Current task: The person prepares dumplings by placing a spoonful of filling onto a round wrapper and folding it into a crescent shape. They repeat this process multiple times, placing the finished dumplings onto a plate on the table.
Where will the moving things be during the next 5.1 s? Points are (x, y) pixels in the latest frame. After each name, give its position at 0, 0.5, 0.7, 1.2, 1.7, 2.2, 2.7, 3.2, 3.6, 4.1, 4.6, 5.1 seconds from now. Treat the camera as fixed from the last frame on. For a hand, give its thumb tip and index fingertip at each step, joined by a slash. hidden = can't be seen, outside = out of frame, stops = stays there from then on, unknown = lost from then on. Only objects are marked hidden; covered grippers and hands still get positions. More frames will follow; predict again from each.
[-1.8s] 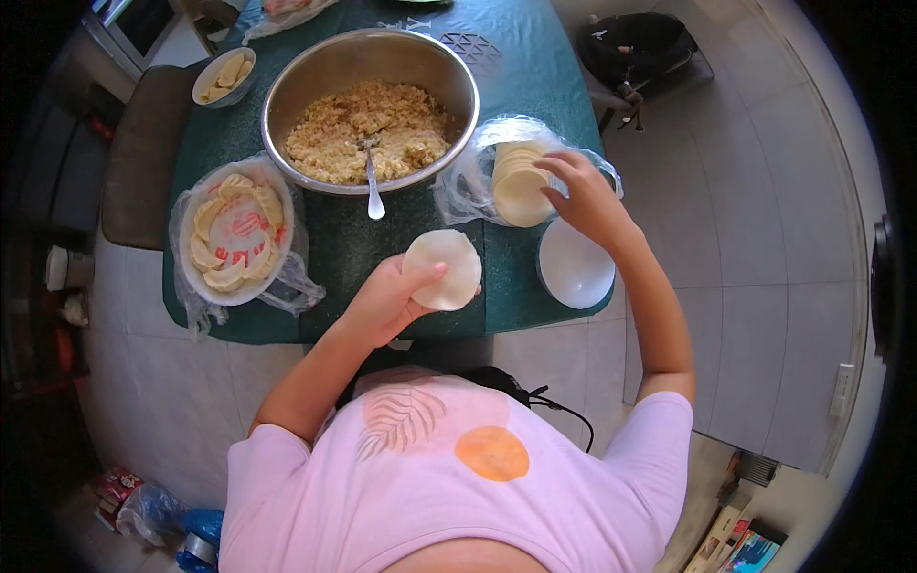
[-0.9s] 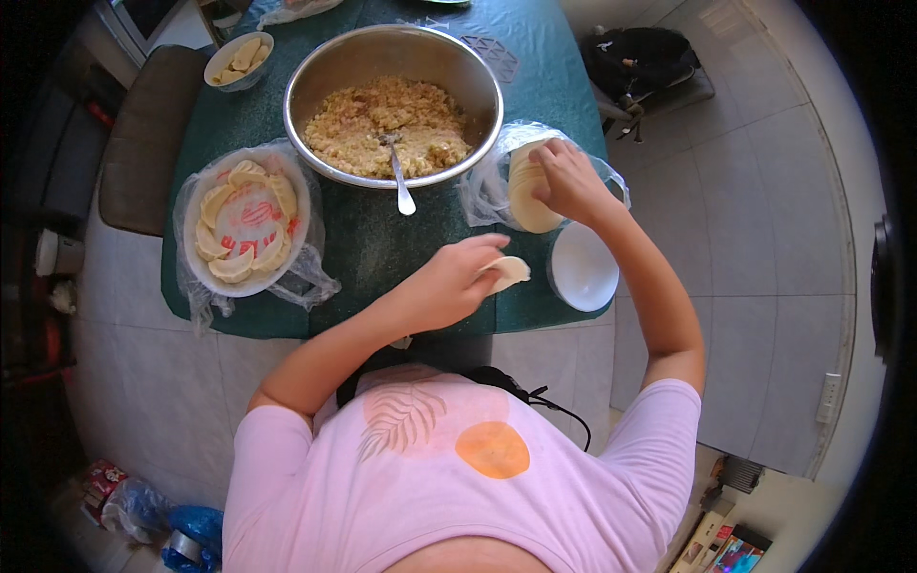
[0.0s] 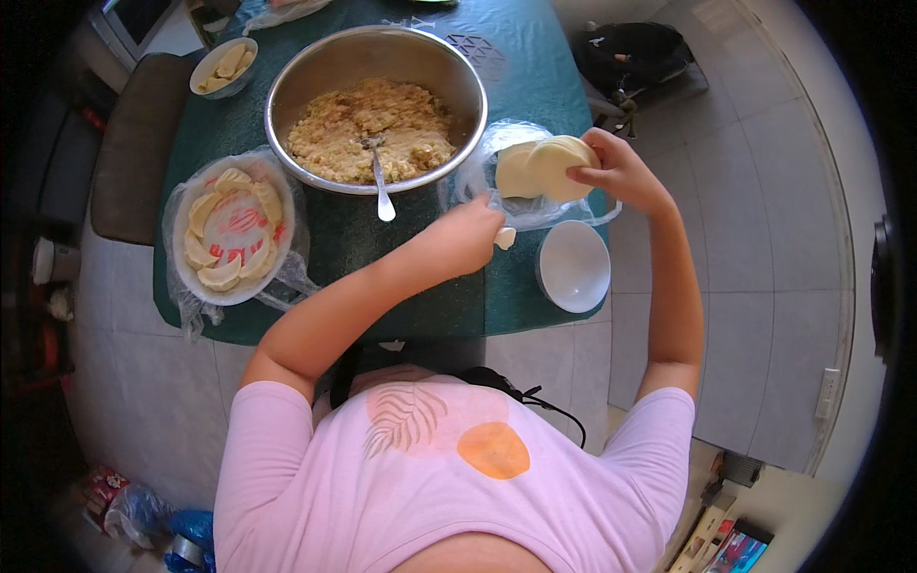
round dumpling wrapper: (504, 238) (497, 178) (497, 173) (466, 239) (376, 280) (359, 290) (347, 290) (330, 274) (293, 256) (277, 200) (275, 190) (324, 146)
stack of dumpling wrappers: (560, 168) (539, 175) (539, 169) (521, 185) (492, 154) stops
metal spoon: (380, 179) (380, 179) (380, 179) (380, 179) (379, 169) (405, 96) (371, 111) (353, 113) (369, 110) (374, 111) (387, 100) (466, 59)
left hand: (485, 241)/(489, 235) (485, 164)/(506, 155) (487, 160)/(503, 153) (466, 231)/(477, 217) (392, 302)/(395, 259) (351, 281)/(360, 265) (345, 286)/(345, 264) (314, 257)/(327, 241) (293, 236)/(312, 228) (256, 193)/(283, 169) (254, 213)/(283, 164) (299, 168)/(332, 123)
right hand: (565, 174)/(571, 155) (549, 191)/(540, 179) (543, 197)/(531, 186) (546, 205)/(532, 204) (395, 214)/(375, 195) (426, 100)/(422, 92) (391, 112)/(390, 108) (369, 93)/(369, 101) (397, 76)/(386, 94) (409, 77)/(397, 92) (437, 74)/(421, 83) (545, 48)/(519, 52)

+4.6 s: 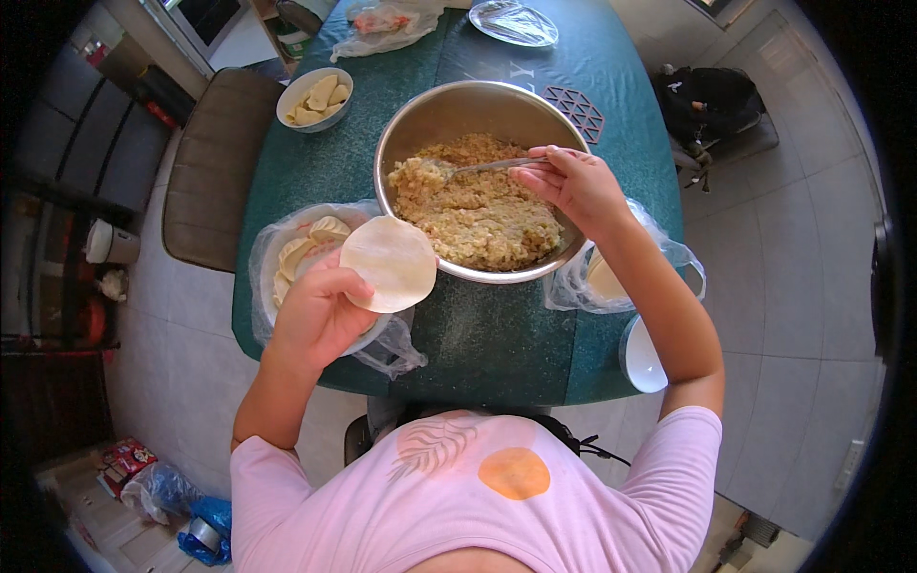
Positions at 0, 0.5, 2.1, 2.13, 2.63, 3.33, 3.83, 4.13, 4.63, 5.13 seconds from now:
round dumpling wrapper: (388, 264) (441, 223) (471, 232) (472, 234) (474, 243) (450, 250) (528, 386) (589, 399) (610, 408) (604, 378)
metal spoon: (494, 165) (576, 132) (559, 256) (559, 256) (560, 252) (545, 226) (538, 267) stops
left hand: (367, 289)/(394, 234) (418, 248)/(446, 194) (453, 268)/(489, 201) (453, 270)/(490, 204) (451, 280)/(489, 212) (435, 283)/(465, 219) (513, 422)/(551, 356) (557, 430)/(611, 382) (587, 436)/(629, 389) (580, 407)/(622, 354)
right hand: (548, 146)/(530, 152) (654, 132)/(629, 133) (634, 346)/(631, 317) (631, 348)/(628, 319) (633, 337)/(631, 308) (588, 275)/(579, 258) (661, 344)/(650, 332) (649, 355)/(632, 340) (661, 384)/(638, 384) (655, 354)/(639, 336)

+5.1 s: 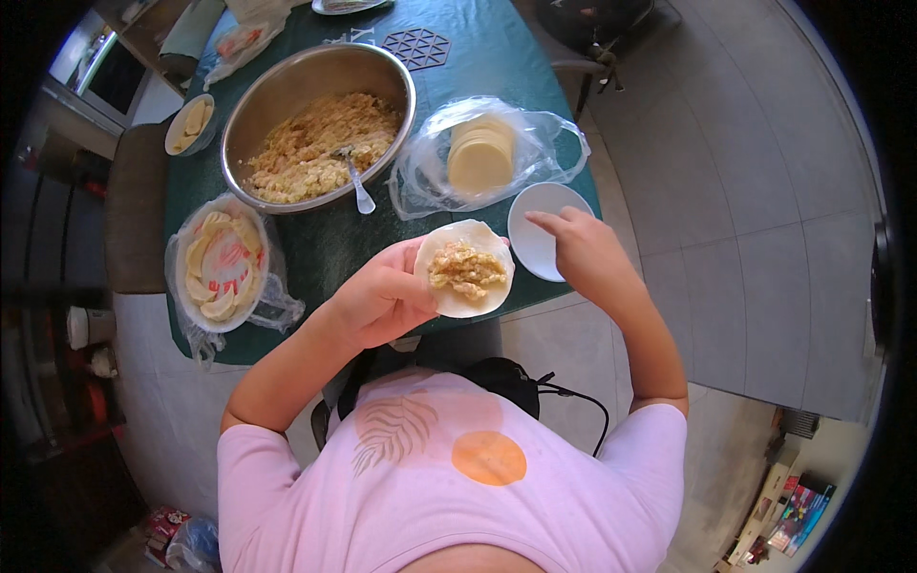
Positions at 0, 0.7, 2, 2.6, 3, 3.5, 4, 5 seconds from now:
round dumpling wrapper: (464, 269) (520, 255) (510, 254) (485, 258) (475, 264) (463, 266) (462, 283) (443, 273)
left hand: (439, 307)/(485, 239) (485, 283)/(539, 232) (522, 273)/(522, 234) (506, 252)/(500, 244) (504, 261)/(497, 257) (478, 260)/(478, 249) (480, 281)/(483, 274) (462, 275)/(458, 260)
right hand: (562, 241)/(534, 227) (593, 270)/(559, 251) (554, 261)/(557, 248) (521, 266)/(528, 256) (515, 273)/(519, 261) (508, 277)/(511, 261) (504, 287)/(505, 268) (483, 289)/(485, 267)

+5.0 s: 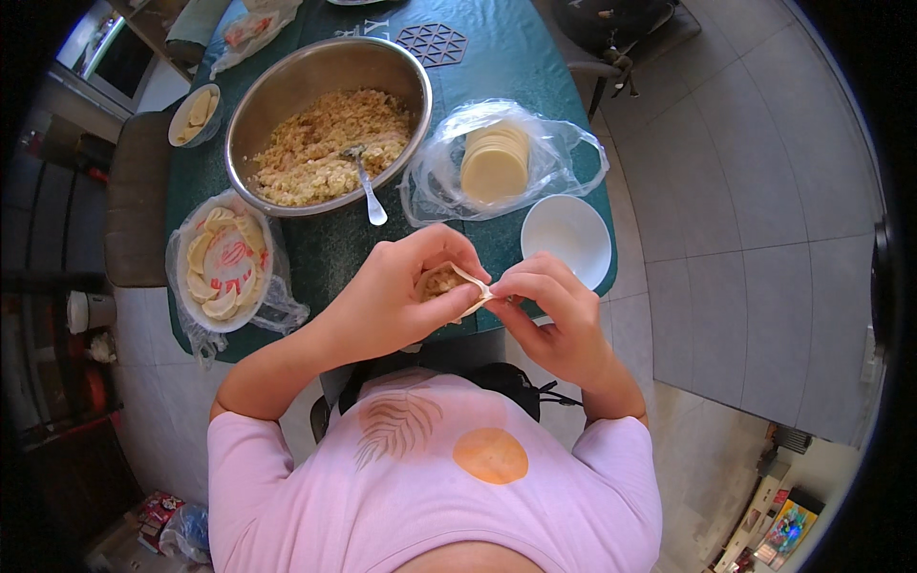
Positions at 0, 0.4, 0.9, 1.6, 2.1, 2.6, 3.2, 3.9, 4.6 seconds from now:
left hand: (475, 292)/(472, 276) (473, 294)/(473, 282) (461, 278)/(471, 258) (476, 295)/(473, 292) (470, 289)/(471, 282) (466, 302)/(473, 294) (448, 285)/(447, 277) (458, 290)/(462, 280) (439, 266)/(452, 268)

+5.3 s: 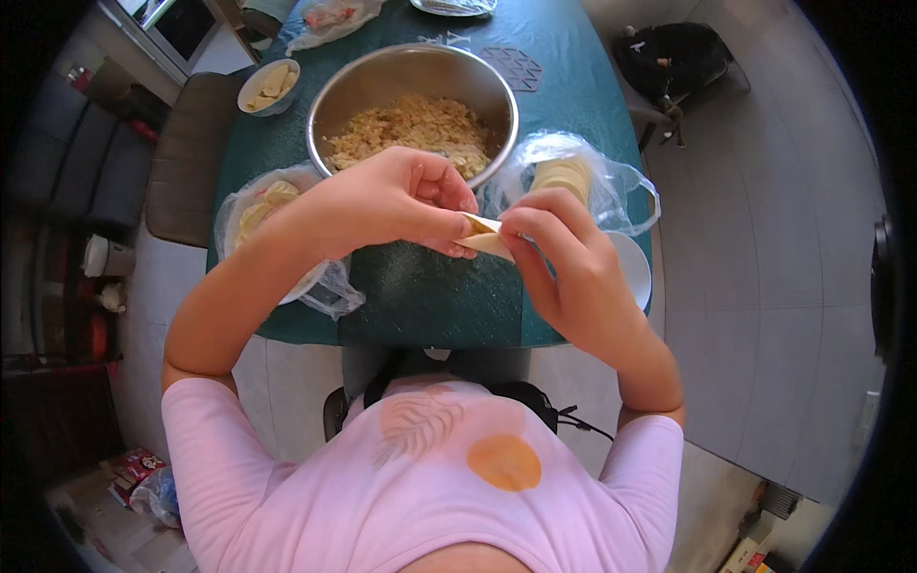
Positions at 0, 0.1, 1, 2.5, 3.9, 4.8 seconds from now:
round dumpling wrapper: (486, 235) (469, 212) (437, 134) (475, 264) (486, 311) (408, 133)
left hand: (466, 231)/(470, 217) (452, 209)/(453, 194) (392, 141)/(397, 131) (461, 256)/(478, 247) (477, 302)/(479, 291) (390, 125)/(397, 121)
right hand: (515, 243)/(515, 231) (500, 217)/(495, 205) (466, 142)/(465, 128) (499, 271)/(502, 256) (500, 315)/(504, 296) (418, 129)/(417, 118)

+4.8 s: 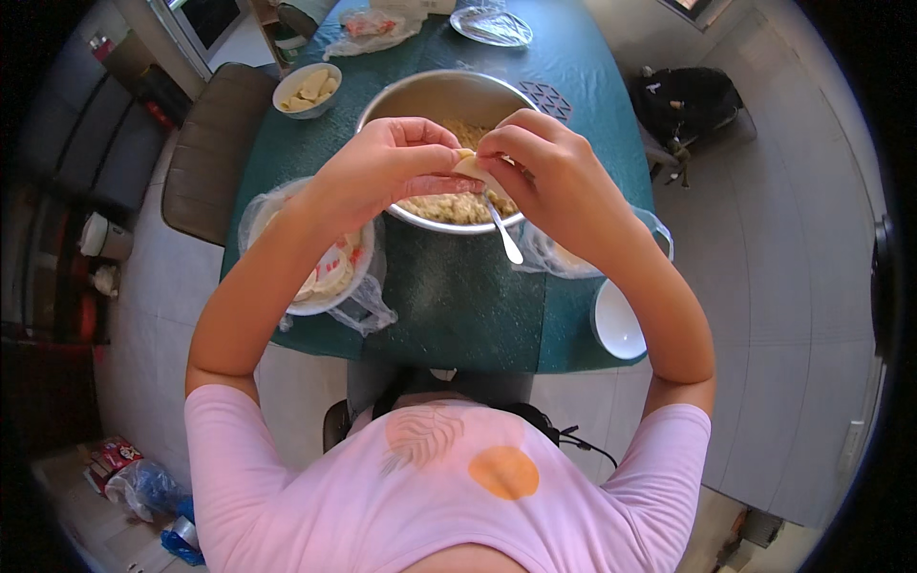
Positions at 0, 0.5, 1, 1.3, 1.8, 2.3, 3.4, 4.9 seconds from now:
round dumpling wrapper: (474, 166) (452, 138) (455, 123) (454, 127) (451, 128) (452, 133) (453, 131) (471, 148)
left hand: (458, 155)/(460, 151) (438, 125)/(441, 115) (456, 132)/(461, 111) (457, 133)/(463, 114) (457, 140)/(465, 111) (453, 143)/(463, 117) (452, 126)/(462, 118) (464, 166)/(470, 127)
right hand: (487, 165)/(488, 154) (455, 126)/(454, 115) (463, 109)/(461, 99) (458, 114)/(459, 105) (453, 114)/(455, 104) (454, 121)/(451, 108) (466, 153)/(477, 120) (480, 163)/(480, 127)

